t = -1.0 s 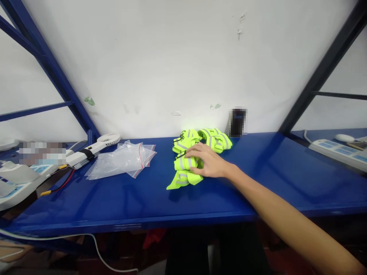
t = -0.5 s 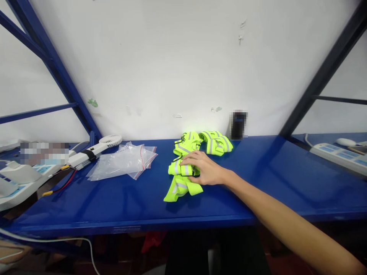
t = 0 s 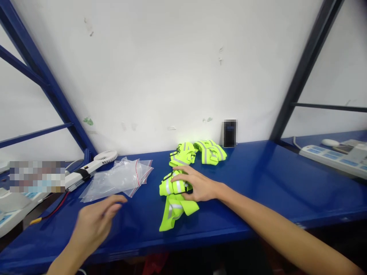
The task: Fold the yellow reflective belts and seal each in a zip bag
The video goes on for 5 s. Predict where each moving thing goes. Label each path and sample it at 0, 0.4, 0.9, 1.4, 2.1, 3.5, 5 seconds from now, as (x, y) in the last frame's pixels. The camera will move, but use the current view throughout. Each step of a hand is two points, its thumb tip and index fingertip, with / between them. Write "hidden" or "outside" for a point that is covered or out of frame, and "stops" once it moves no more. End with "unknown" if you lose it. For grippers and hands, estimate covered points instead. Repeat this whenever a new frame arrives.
yellow reflective belt: (175, 196) (176, 196) (177, 194) (175, 194) (180, 184) (190, 199) (185, 197)
right hand: (186, 197)/(173, 183) (185, 194)/(173, 179) (185, 192)/(173, 179) (183, 191)/(173, 174) (192, 156)/(184, 159) (188, 158)/(189, 154) (193, 162)/(190, 153)

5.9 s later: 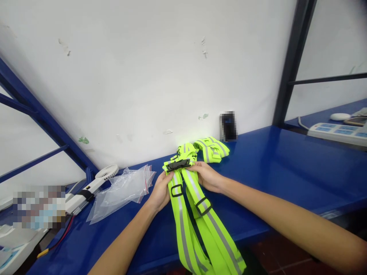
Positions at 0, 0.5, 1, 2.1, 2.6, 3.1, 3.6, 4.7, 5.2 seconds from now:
yellow reflective belt: (192, 205) (190, 206) (185, 209) (181, 214) (180, 215) (180, 212) (179, 211) (177, 210) (175, 206)
left hand: (177, 173)/(177, 170) (177, 172)/(178, 171) (174, 174)/(172, 169) (173, 176)/(171, 169) (173, 175)/(171, 168) (172, 175)/(171, 165) (168, 172)/(165, 165) (167, 172)/(163, 168) (164, 172)/(161, 161)
right hand: (185, 169)/(183, 168) (184, 170)/(183, 172) (178, 170)/(176, 167) (175, 171)/(169, 162) (170, 171)/(168, 166) (171, 169)/(172, 164) (172, 171)/(175, 155) (173, 168)/(168, 164) (173, 175)/(172, 155)

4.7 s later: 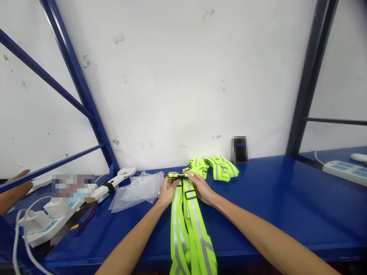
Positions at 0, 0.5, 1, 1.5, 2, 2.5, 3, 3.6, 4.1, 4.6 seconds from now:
yellow reflective belt: (186, 215) (185, 212) (183, 210) (189, 212) (184, 213) (182, 215) (181, 216) (185, 208) (182, 205) (182, 205)
right hand: (188, 176)/(183, 173) (187, 182)/(187, 166) (186, 184)/(187, 165) (186, 184)/(189, 164) (190, 173)/(184, 171) (187, 181)/(184, 172) (187, 181)/(185, 170) (188, 179)/(190, 167) (186, 182)/(190, 165) (188, 184)/(188, 165)

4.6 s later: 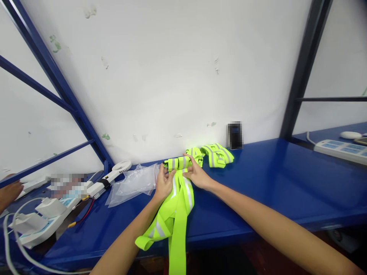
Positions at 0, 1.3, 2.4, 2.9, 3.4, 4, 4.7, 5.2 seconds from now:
yellow reflective belt: (178, 195) (177, 187) (176, 184) (176, 184) (176, 181) (176, 177) (179, 177) (181, 174)
left hand: (176, 170)/(170, 163) (175, 168)/(179, 165) (176, 169)/(172, 162) (175, 175)/(175, 163) (171, 168)/(168, 158) (177, 171)/(176, 166) (177, 171)/(180, 167) (180, 171)/(179, 165)
right hand: (183, 174)/(183, 155) (185, 169)/(180, 162) (184, 163)/(182, 161) (183, 167)/(182, 162) (181, 176)/(178, 164) (183, 174)/(182, 153) (181, 174)/(181, 162) (182, 172)/(182, 164)

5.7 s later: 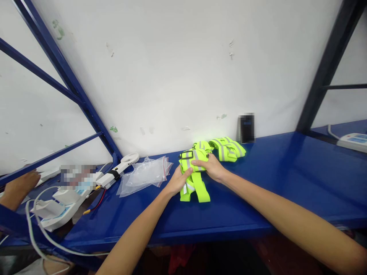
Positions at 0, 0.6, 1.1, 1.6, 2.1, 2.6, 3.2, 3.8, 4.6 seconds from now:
yellow reflective belt: (193, 168) (198, 162) (192, 168) (191, 162) (188, 169) (191, 170) (194, 172) (195, 174) (197, 177)
left hand: (194, 168)/(194, 162) (202, 174)/(206, 175) (195, 171)/(194, 164) (189, 170)/(192, 171) (187, 165)/(185, 163) (193, 169)/(185, 168) (189, 166)/(187, 172) (192, 169)/(187, 177) (195, 169)/(193, 175)
right hand: (194, 162)/(193, 156) (198, 152)/(198, 150) (194, 167)/(187, 156) (196, 162)/(191, 154) (194, 155)/(186, 160) (191, 159)/(191, 157) (197, 157)/(195, 150) (198, 158)/(193, 152) (197, 162)/(193, 163)

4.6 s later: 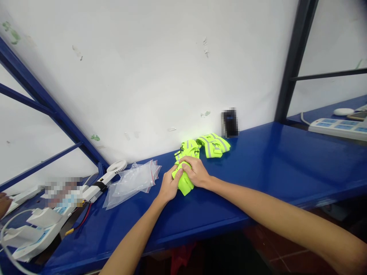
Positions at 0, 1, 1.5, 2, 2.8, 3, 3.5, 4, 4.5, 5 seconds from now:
yellow reflective belt: (183, 178) (178, 181) (178, 175) (182, 162) (179, 162) (177, 167) stops
clear zip bag: (136, 180) (136, 180) (136, 180) (141, 173) (151, 171) (153, 172) (159, 168) stops
left hand: (181, 170)/(180, 177) (171, 165)/(170, 174) (158, 162)/(158, 159) (156, 166)/(157, 170) (165, 164)/(168, 168) (168, 164)/(170, 169) (182, 175)/(177, 154) (181, 175)/(180, 157) (180, 174)/(177, 157) (183, 176)/(178, 159)
right hand: (182, 164)/(178, 165) (175, 172)/(170, 171) (177, 171)/(175, 164) (182, 155)/(183, 152) (178, 160)/(177, 155) (175, 165)/(174, 159) (186, 154)/(181, 154) (185, 157)/(181, 154) (182, 157)/(182, 154) (180, 160)/(181, 159)

